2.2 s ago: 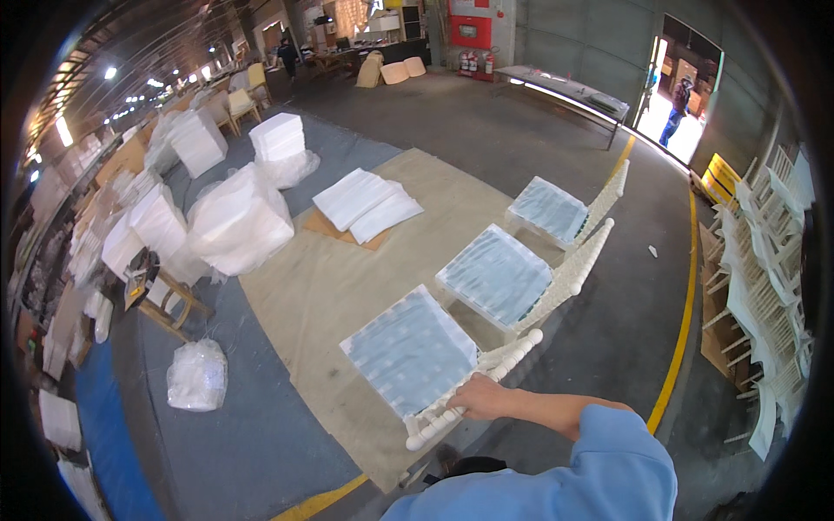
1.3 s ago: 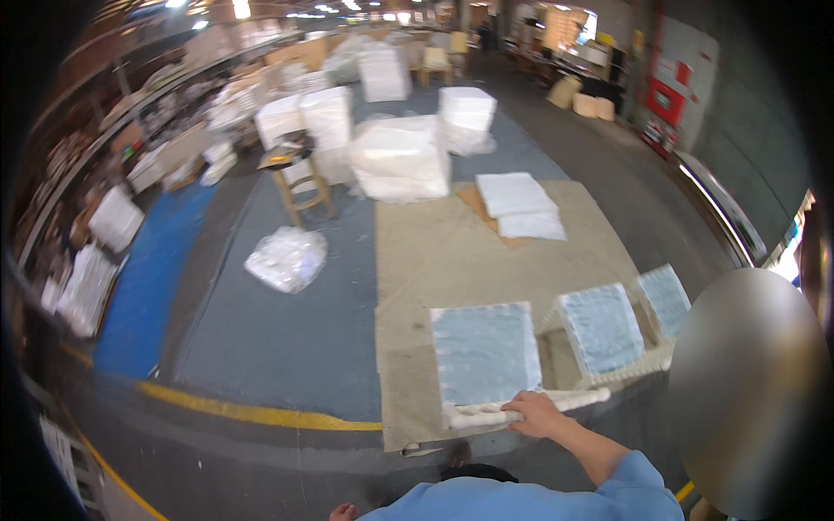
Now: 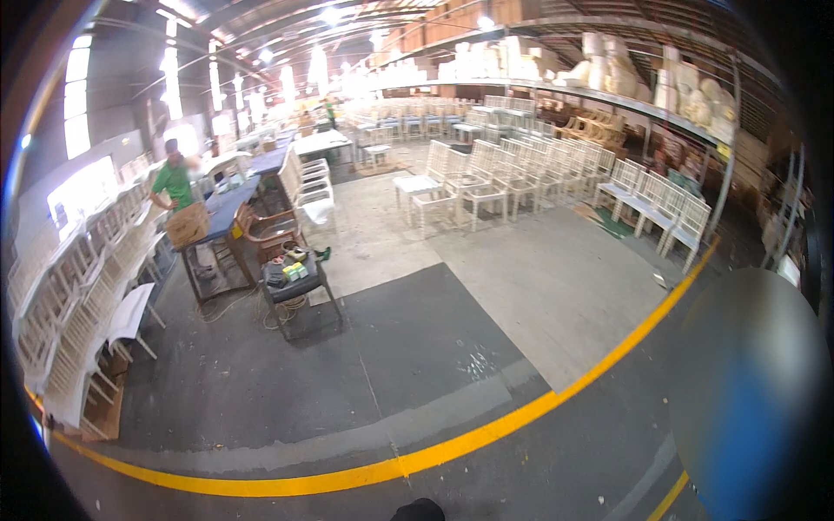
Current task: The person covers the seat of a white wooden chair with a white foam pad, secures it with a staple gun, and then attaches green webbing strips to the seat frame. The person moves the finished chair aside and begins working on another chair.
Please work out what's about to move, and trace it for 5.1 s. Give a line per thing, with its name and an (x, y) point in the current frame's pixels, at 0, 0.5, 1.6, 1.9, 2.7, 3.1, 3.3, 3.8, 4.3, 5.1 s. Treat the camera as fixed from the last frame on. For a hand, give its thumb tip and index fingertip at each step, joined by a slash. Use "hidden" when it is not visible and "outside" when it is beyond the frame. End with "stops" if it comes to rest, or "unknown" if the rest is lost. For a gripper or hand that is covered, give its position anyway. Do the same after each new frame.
left hand: (344, 508)/(340, 511) (391, 370)/(391, 376) (370, 221)/(370, 227) (369, 208)/(368, 212) (339, 183)/(339, 187) (351, 180)/(352, 183) (349, 181)/(351, 184) (312, 170)/(310, 173) (309, 166)/(307, 170) (296, 156)/(294, 157)
right hand: outside (539, 413)/(539, 412) (462, 246)/(463, 249) (455, 226)/(457, 230) (409, 190)/(410, 192) (408, 172)/(409, 174) (397, 158)/(399, 160) (353, 172)/(354, 175) (343, 171)/(345, 174) (334, 175)/(336, 176)

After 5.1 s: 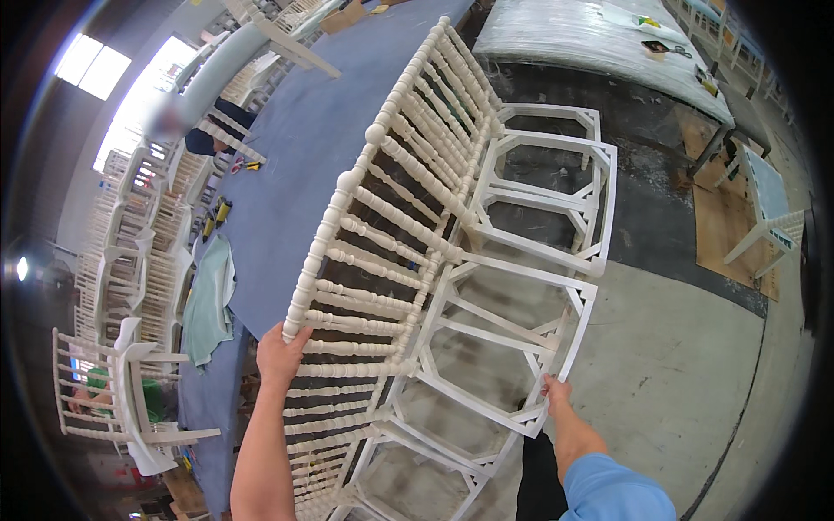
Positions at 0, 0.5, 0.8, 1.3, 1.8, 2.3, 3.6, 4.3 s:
white spindle-back chair frame: (443, 313) (455, 324) (413, 399) hidden hidden outside outside outside
left hand: (307, 331)/(298, 336) (249, 435)/(238, 423) unknown
right hand: (542, 374)/(549, 374) (592, 411)/(593, 414) (630, 465)/(624, 461) unknown

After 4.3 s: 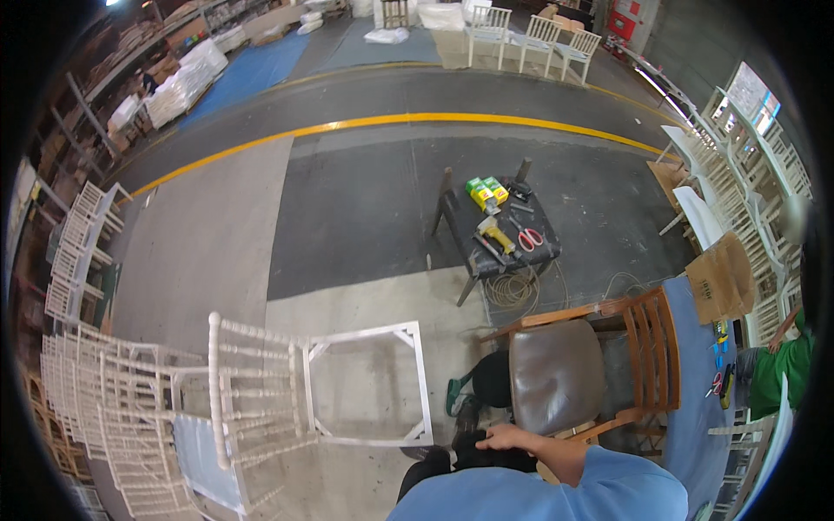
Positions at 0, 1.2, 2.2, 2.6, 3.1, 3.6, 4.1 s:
green webbing strap: (455, 393) (455, 393) (458, 395) (477, 401) (458, 452) (419, 414) (448, 434)
left hand: (387, 505)/(387, 505) (473, 396)/(469, 399) (458, 405)/(456, 402) (481, 408)/(468, 399) (452, 489)/(444, 489) (471, 447)/(459, 449) (448, 435)/(447, 430)
right hand: (473, 446)/(487, 440) (536, 324)/(537, 320) (514, 313)/(509, 308) (482, 396)/(467, 402) (487, 381)/(486, 377) (466, 409)/(460, 410) (432, 398)/(415, 395)

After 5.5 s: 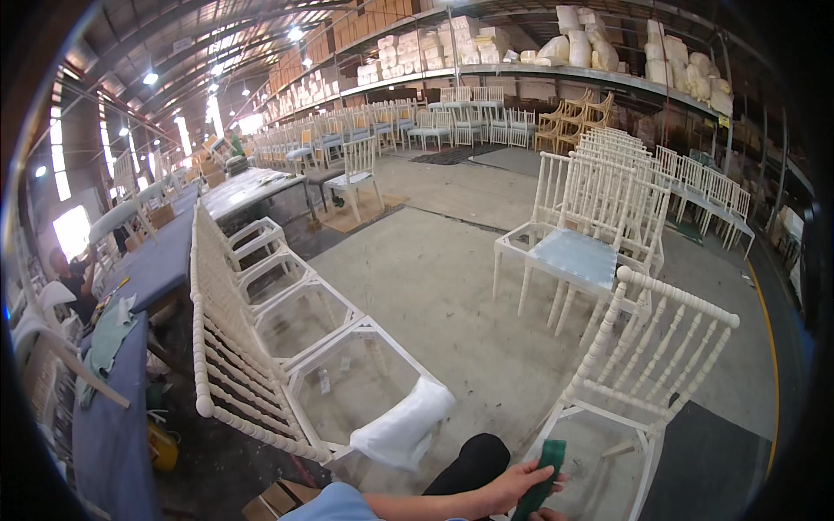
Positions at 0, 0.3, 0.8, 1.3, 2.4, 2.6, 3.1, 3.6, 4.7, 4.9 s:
green webbing strap: (541, 478) (534, 482) (571, 514) (550, 494) (551, 508) (550, 504) (551, 502) (554, 480) (548, 475) (552, 472)
left hand: (548, 467)/(558, 469) (543, 462)/(552, 468) outside (560, 451)/(567, 452) (553, 490)/(554, 492) (554, 488)/(557, 487) (559, 483)/(561, 476) (556, 432)/(547, 418) (572, 429)/(575, 413) (572, 426)/(578, 412)
right hand: (525, 516)/(520, 518) outside/(552, 519) outside outside (568, 497)/(573, 490) (569, 491)/(574, 485) (573, 483)/(576, 478) (582, 433)/(582, 433) (579, 413)/(581, 416) (593, 418)/(594, 417)

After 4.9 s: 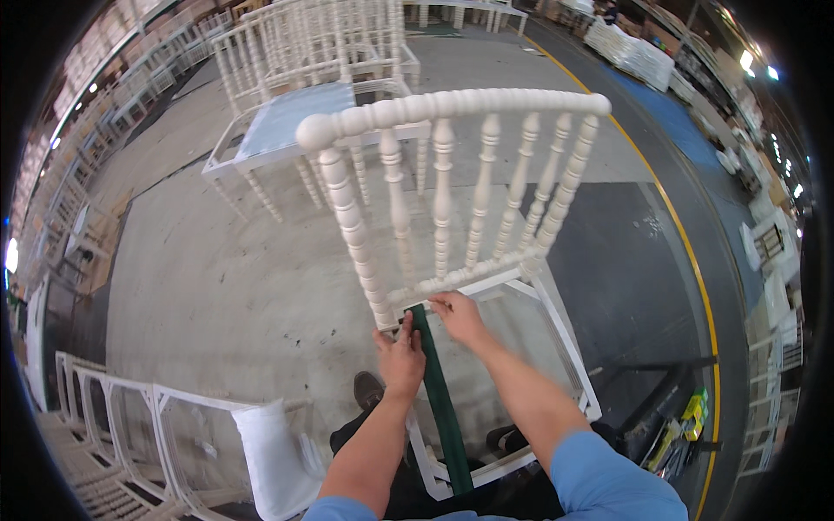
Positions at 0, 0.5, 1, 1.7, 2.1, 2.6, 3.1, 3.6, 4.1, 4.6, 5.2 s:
green webbing strap: (440, 397) (429, 414) (432, 402) (444, 400) (445, 402) (443, 404) (445, 406) (443, 403) (445, 399) (433, 385) (449, 385)
yellow pneumatic staple gun: (665, 449) (665, 449) (677, 420) (457, 331) (440, 326) (434, 327) (431, 329) (433, 327) (448, 325) (716, 366) (669, 431)
left hand: (415, 333)/(407, 312) (402, 326)/(398, 300) (400, 334)/(395, 313) (417, 338)/(408, 314) (419, 341)/(410, 315) (417, 339)/(412, 320) (417, 341)/(414, 325) (416, 341)/(413, 327) (414, 338)/(411, 326) (398, 315)/(396, 303) (458, 397)/(468, 403)
right hand: (432, 307)/(432, 301) (644, 434)/(644, 434) (660, 429)/(671, 413) (439, 326)/(444, 326) (424, 320)/(433, 328) (420, 320)/(429, 329) (415, 322)/(425, 332) (418, 324)/(426, 332) (432, 319)/(438, 323) (707, 364)/(706, 363) (676, 409)/(665, 414)

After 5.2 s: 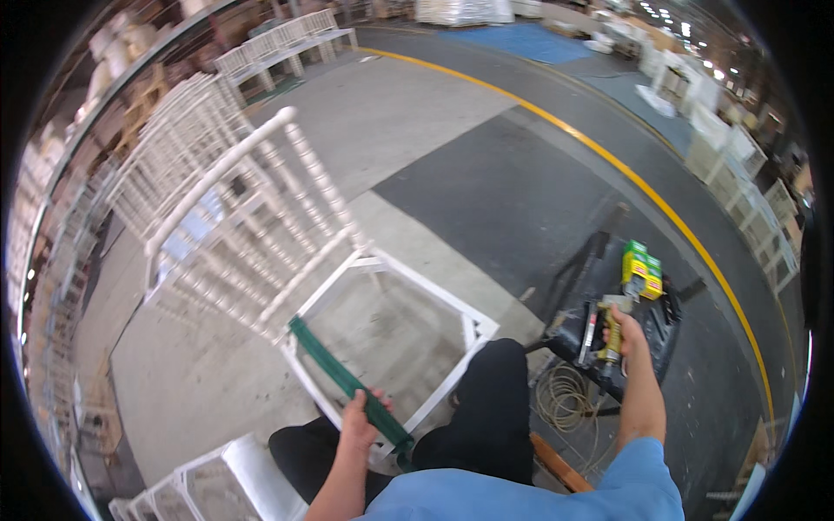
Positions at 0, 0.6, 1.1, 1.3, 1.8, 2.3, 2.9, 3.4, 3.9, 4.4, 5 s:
green webbing strap: (347, 383) (349, 392) (343, 389) (354, 379) (350, 373) (342, 368) (338, 360) (336, 369) (355, 387) (345, 411) (347, 392)
yellow pneumatic staple gun: (612, 326) (595, 333) (605, 343) stops
left hand: (354, 389)/(368, 391) (398, 430)/(416, 428) (394, 418)/(412, 412) (409, 424)/(426, 419) (391, 435)/(394, 429) (396, 428)/(380, 409) (404, 424)/(392, 397) (402, 428)/(387, 399) (328, 417)/(332, 413) (377, 411)/(386, 420) (385, 405)/(391, 412)
right hand: (602, 302)/(597, 313) (597, 312)/(600, 301) (441, 388)/(440, 382) (397, 424)/(404, 428) (399, 435)/(412, 432) (399, 431)/(406, 426) (404, 414)/(396, 428) (382, 398)/(372, 403) (398, 405)/(390, 410) (401, 409)/(397, 415) (381, 385)/(373, 399)

